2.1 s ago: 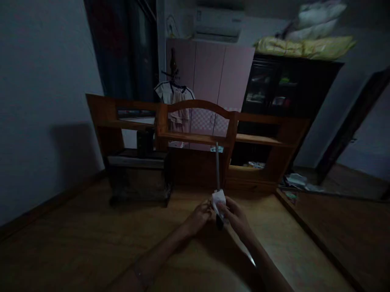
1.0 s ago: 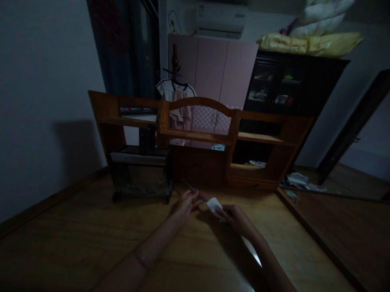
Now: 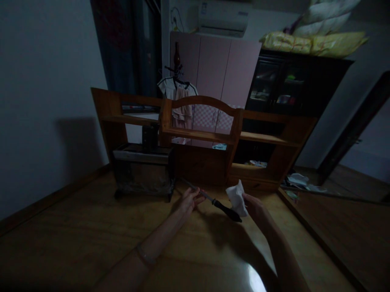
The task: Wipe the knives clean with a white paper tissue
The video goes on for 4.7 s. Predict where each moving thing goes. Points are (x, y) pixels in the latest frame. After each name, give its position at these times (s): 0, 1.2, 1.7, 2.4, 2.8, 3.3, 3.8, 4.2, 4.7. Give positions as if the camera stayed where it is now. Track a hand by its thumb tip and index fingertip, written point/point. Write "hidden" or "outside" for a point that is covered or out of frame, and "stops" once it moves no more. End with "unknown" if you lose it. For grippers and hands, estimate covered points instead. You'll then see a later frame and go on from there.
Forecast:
white paper tissue: (237, 199) (218, 210) (227, 214) (240, 198) (228, 204) (226, 212) (231, 217) (239, 221) (236, 222)
right hand: (244, 195)/(235, 197) (222, 204)/(217, 207) (229, 201)/(231, 214) (247, 192)/(241, 196) (231, 205)/(226, 201) (229, 208)/(227, 212) (234, 217)/(229, 210) (235, 220)/(234, 223) unknown

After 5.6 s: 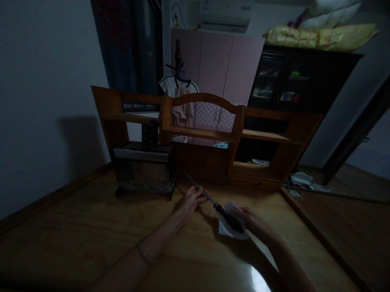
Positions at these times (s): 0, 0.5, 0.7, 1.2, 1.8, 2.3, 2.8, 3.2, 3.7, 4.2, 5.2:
black-handled knife: (216, 205) (214, 207) (215, 207) (214, 206) (218, 214) (220, 216) (219, 212) (221, 208) (220, 207) (218, 204) (223, 205)
white paper tissue: (232, 222) (248, 194) (233, 199) (232, 221) (221, 207) (217, 213) (217, 209) (222, 206) (221, 207) (231, 203) (223, 201)
left hand: (203, 188)/(202, 190) (203, 190)/(201, 192) (204, 190)/(201, 192) (202, 189)/(199, 192) (212, 192)/(208, 193) (209, 191)/(207, 193) (210, 192)/(208, 194) (212, 196)/(211, 194) stops
right hand: (235, 208)/(230, 218) (254, 193)/(245, 189) (242, 199)/(233, 199) (239, 214)/(239, 221) (234, 204)/(222, 203) (226, 212)/(220, 206) (225, 207)/(223, 209) (230, 205)/(226, 207) (230, 205)/(226, 207) (236, 199)/(232, 200) (232, 202)/(227, 202)

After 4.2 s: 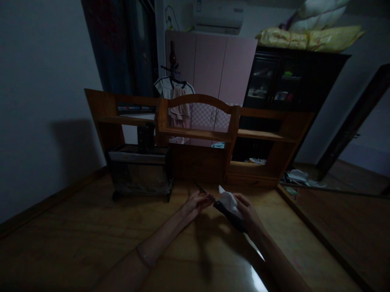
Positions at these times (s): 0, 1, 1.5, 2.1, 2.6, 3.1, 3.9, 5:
black-handled knife: (216, 204) (220, 205) (216, 206) (214, 204) (217, 217) (214, 214) (211, 217) (212, 217)
white paper tissue: (229, 202) (221, 200) (229, 205) (233, 202) (217, 212) (221, 214) (220, 217) (212, 217)
left hand: (209, 194)/(209, 195) (209, 196)/(209, 193) (209, 195)/(210, 193) (209, 192)/(209, 195) (211, 195)/(209, 195) (210, 195)/(208, 195) (211, 196)/(212, 194) (212, 195)/(215, 189)
right hand: (233, 197)/(229, 199) (229, 201)/(224, 201) (232, 199)/(228, 200) (237, 197)/(231, 195) (222, 212)/(218, 213) (224, 208)/(219, 211) (223, 211)/(221, 218) (216, 217)/(212, 220)

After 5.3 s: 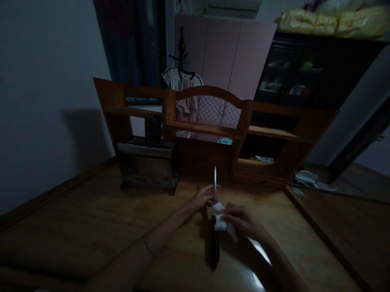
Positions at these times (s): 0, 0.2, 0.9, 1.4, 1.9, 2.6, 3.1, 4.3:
black-handled knife: (215, 214) (215, 217) (212, 218) (212, 216) (211, 217) (206, 217) (206, 219) (208, 212)
white paper tissue: (221, 217) (227, 218) (214, 217) (223, 220) (214, 217) (212, 216) (210, 221) (213, 218)
left hand: (217, 194)/(221, 187) (216, 193)/(220, 186) (217, 195)/(218, 186) (216, 193)/(219, 185) (216, 193)/(218, 186) (217, 193)/(219, 192) (218, 194)/(220, 194) (209, 184)/(212, 186)
right hand: (225, 217)/(222, 222) (230, 214)/(228, 219) (221, 219)/(214, 216) (227, 216)/(222, 217) (221, 220)/(214, 217) (220, 218)/(213, 212) (216, 222)/(210, 219) (220, 214)/(215, 214)

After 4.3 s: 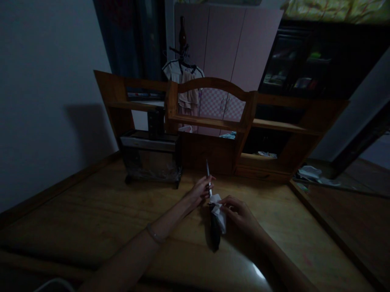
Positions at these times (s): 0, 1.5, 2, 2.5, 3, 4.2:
black-handled knife: (212, 204) (214, 206) (215, 198) (213, 200) (214, 198) (217, 194)
white paper tissue: (218, 210) (226, 206) (226, 206) (229, 221) (218, 202) (223, 201)
left hand: (213, 178)/(216, 180) (213, 186)/(213, 180) (213, 183)/(212, 176) (212, 178)/(211, 176) (215, 179)/(211, 177) (215, 180)/(208, 175)
right hand: (224, 207)/(220, 207) (230, 201)/(226, 202) (229, 201)/(224, 201) (230, 214)/(225, 215) (226, 210)/(218, 203) (230, 202)/(224, 202)

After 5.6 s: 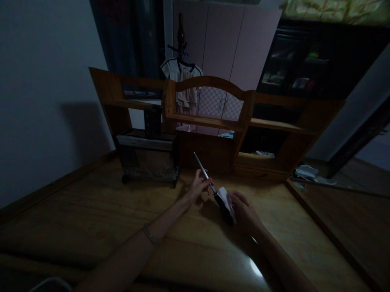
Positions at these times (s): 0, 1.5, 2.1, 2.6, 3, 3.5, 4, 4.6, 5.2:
white paper tissue: (225, 201) (229, 204) (237, 199) (225, 202) (226, 210) (218, 200) (216, 207) (224, 211) (222, 209)
right hand: (231, 194)/(226, 195) (231, 198)/(224, 203) (243, 192)/(239, 198) (229, 200)/(227, 210) (231, 208)/(237, 222) (227, 206)/(217, 201) (225, 215)/(214, 211) (230, 210)/(227, 218) (228, 208)/(223, 215)

